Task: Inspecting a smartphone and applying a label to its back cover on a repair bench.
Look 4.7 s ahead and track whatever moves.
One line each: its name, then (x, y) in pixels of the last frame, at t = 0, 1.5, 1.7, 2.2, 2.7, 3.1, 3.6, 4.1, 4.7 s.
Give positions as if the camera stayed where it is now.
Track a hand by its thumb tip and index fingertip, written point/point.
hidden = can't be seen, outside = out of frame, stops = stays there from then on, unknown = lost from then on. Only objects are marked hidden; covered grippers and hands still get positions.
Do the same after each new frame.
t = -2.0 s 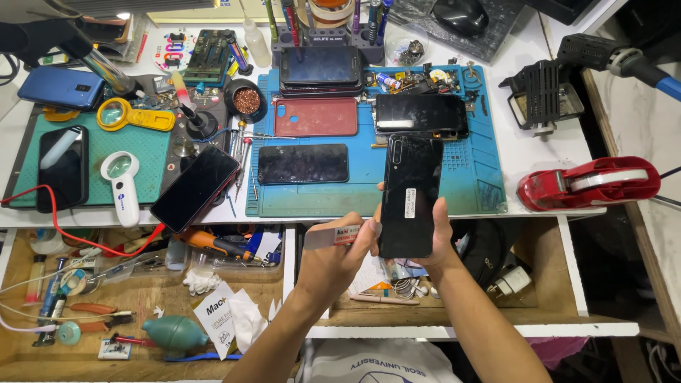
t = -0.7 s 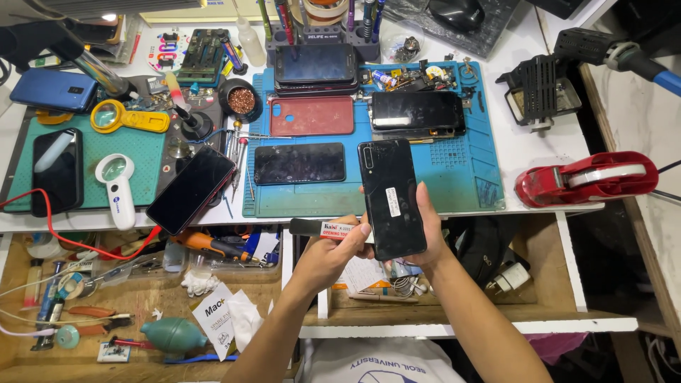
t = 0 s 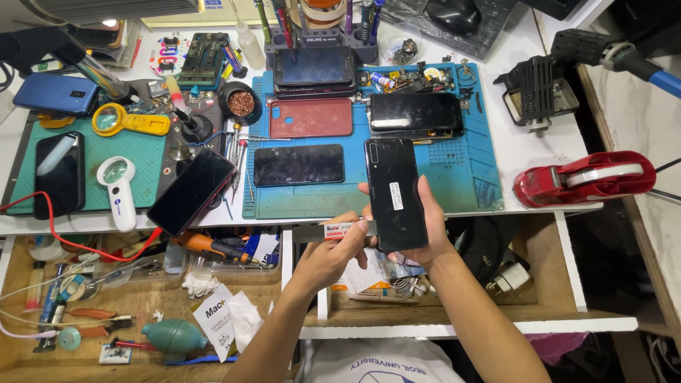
thin metal pry tool with red-white label: (335, 231) (336, 237) (336, 239) (337, 241) (337, 247) (332, 237) (333, 243) (331, 237) (328, 234)
left hand: (366, 225)/(360, 251) (367, 226)/(363, 251) (365, 227)/(362, 253) (367, 229)/(365, 254) (367, 231)/(364, 255) (363, 239)/(344, 268) (364, 233)/(358, 260) (362, 231)/(359, 246) (363, 236)/(357, 248)

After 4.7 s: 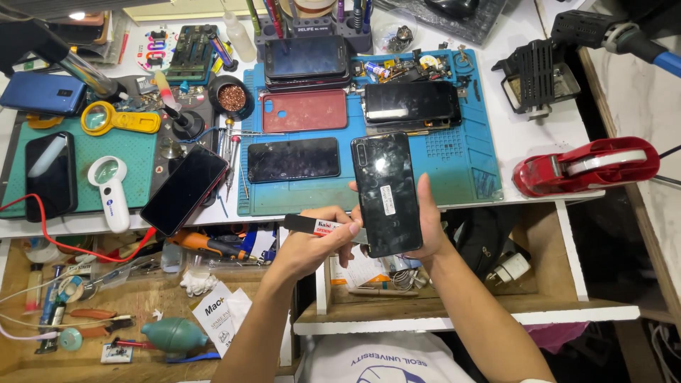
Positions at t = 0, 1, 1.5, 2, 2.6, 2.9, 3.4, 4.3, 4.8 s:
thin metal pry tool with red-white label: (323, 228) (343, 233) (352, 234) (355, 236) (356, 239) (355, 239) (355, 236) (358, 245) (358, 245)
left hand: (359, 229)/(353, 242) (350, 246)/(345, 223) (357, 241)/(346, 236) (356, 239)/(345, 239) (358, 244)/(349, 240) (357, 246)/(346, 242) (357, 240)/(348, 235) (357, 249)/(347, 244) (359, 247)/(345, 245)
right hand: (427, 171)/(355, 192) (438, 181)/(356, 198) (439, 172)/(353, 202) (421, 168)/(354, 197) (417, 165)/(356, 202) (411, 166)/(352, 203) (411, 166)/(352, 197) (406, 168)/(353, 207) (406, 168)/(349, 207)

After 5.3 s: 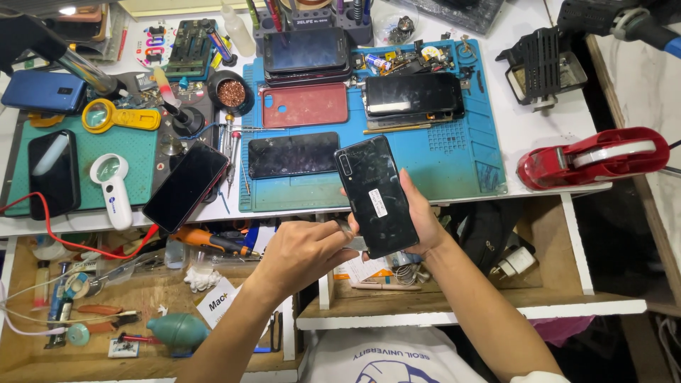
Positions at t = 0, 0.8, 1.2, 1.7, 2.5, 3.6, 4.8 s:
black smartphone with white sticker: (377, 198) (375, 198) (374, 199) (373, 202) (385, 185) (417, 174) (388, 190)
thin metal pry tool with red-white label: (356, 244) (355, 246) (354, 246) (353, 249) (328, 220) (336, 177) (324, 216)
left hand: (356, 247)/(342, 246) (356, 248)/(347, 244) (352, 249)/(343, 244) (354, 250)/(341, 245) (352, 248)/(351, 208) (379, 250)/(376, 213) (344, 211)/(339, 235)
right hand: (404, 164)/(346, 205) (401, 165)/(346, 206) (399, 165)/(345, 205) (397, 168)/(343, 211) (421, 163)/(353, 168) (457, 171)/(394, 148) (421, 168)/(353, 170)

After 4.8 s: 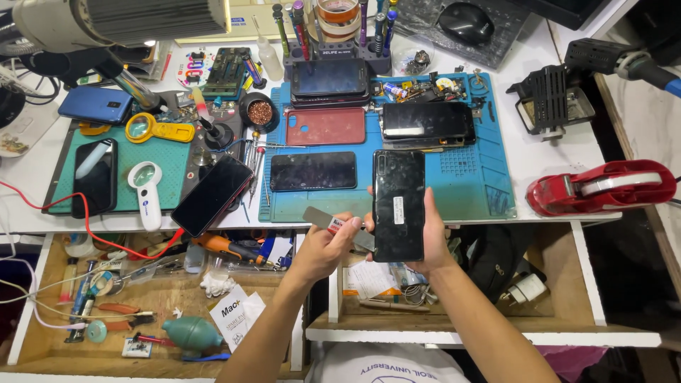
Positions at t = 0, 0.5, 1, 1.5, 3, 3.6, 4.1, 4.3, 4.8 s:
black smartphone with white sticker: (399, 206) (402, 204) (404, 203) (410, 201) (401, 204) (399, 203) (396, 203) (404, 203) (438, 193)
thin metal pry tool with red-white label: (338, 228) (339, 227) (341, 224) (335, 236) (332, 237) (335, 227) (332, 227) (339, 223) (373, 188)
left hand: (357, 223)/(352, 247) (355, 223)/(352, 246) (359, 220)/(357, 244) (352, 225)/(354, 249) (350, 225)/(351, 249) (356, 221)/(350, 244) (356, 220)/(356, 238) (359, 229)/(352, 235) (226, 226)/(230, 231)
right hand: (431, 186)/(368, 186) (434, 187)/(373, 184) (437, 184)/(372, 185) (447, 188)/(380, 178) (434, 182)/(374, 179) (433, 186)/(372, 183) (429, 186)/(370, 182) (437, 185)/(379, 180) (469, 186)/(431, 157)

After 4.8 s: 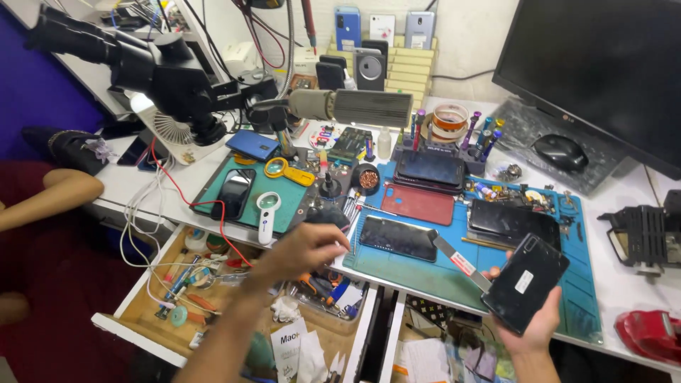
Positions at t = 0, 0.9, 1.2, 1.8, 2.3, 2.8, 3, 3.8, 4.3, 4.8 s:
black smartphone with white sticker: (526, 284) (531, 267) (536, 277) (526, 278) (518, 280) (519, 283) (512, 289) (483, 291) stops
thin metal pry tool with red-white label: (462, 263) (474, 274) (475, 286) (463, 284) (453, 281) (458, 258) (447, 267) (416, 289) stops
left hand: (344, 253)/(345, 259) outside outside outside outside (306, 263)/(323, 239) (400, 333)/(409, 316) (448, 316)/(446, 331) (446, 313)/(435, 326) (444, 314)/(428, 323)
right hand: (560, 285)/(523, 251) (556, 276)/(517, 252) (560, 283)/(515, 264) unknown

